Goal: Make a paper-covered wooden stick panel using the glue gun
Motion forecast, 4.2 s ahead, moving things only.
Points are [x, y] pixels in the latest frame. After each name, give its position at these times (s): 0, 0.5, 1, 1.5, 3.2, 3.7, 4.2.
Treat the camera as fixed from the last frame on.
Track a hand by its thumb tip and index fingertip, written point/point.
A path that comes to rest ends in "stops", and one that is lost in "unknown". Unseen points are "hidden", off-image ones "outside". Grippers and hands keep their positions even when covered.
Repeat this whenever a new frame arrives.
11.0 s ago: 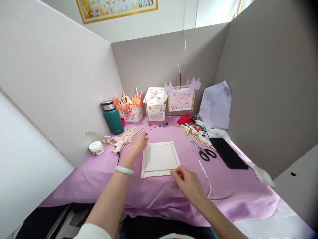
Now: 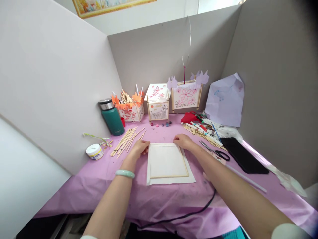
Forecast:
left hand: [152, 143]/[150, 147] [151, 141]/[150, 146] [151, 141]/[150, 146] [152, 142]/[149, 146] [152, 143]/[151, 145] [146, 150]/[147, 150] [156, 170]/[156, 170]
right hand: [175, 142]/[173, 142] [173, 142]/[172, 143] [159, 143]/[157, 143] [158, 143]/[156, 144] [157, 141]/[156, 142] [168, 152]/[166, 153] [167, 175]/[168, 179]

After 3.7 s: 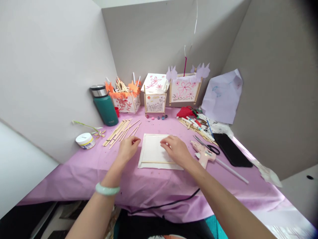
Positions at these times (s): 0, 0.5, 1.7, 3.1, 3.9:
left hand: [139, 142]/[140, 142] [148, 162]/[149, 162] [139, 168]/[139, 165] [143, 169]/[144, 171] [157, 149]/[155, 140]
right hand: [162, 145]/[160, 145] [159, 167]/[160, 170] [153, 170]/[152, 170] [184, 171]/[183, 174] [156, 151]/[164, 139]

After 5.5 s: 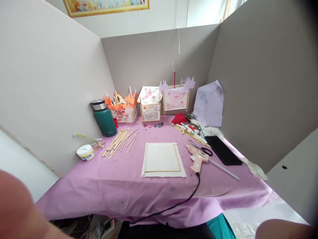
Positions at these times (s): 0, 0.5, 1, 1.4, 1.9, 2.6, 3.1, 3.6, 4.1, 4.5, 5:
pink glue gun: [198, 157] [198, 157] [198, 157] [197, 157] [194, 156] [204, 152] [194, 159] [167, 169] [159, 171] stops

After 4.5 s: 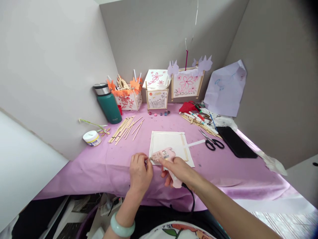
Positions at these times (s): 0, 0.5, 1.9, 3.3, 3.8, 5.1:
pink glue gun: [166, 159] [166, 158] [180, 159] [181, 157] [211, 147] [205, 143]
left hand: [147, 159]/[149, 161] [147, 159]/[149, 161] [156, 166]/[153, 159] [152, 149]/[157, 145] [151, 149]/[158, 148] [163, 148]/[158, 136]
right hand: [158, 157]/[162, 170] [158, 158]/[162, 170] [173, 159]/[174, 170] [175, 158]/[175, 169] [202, 151]/[204, 153] [184, 166]/[183, 166]

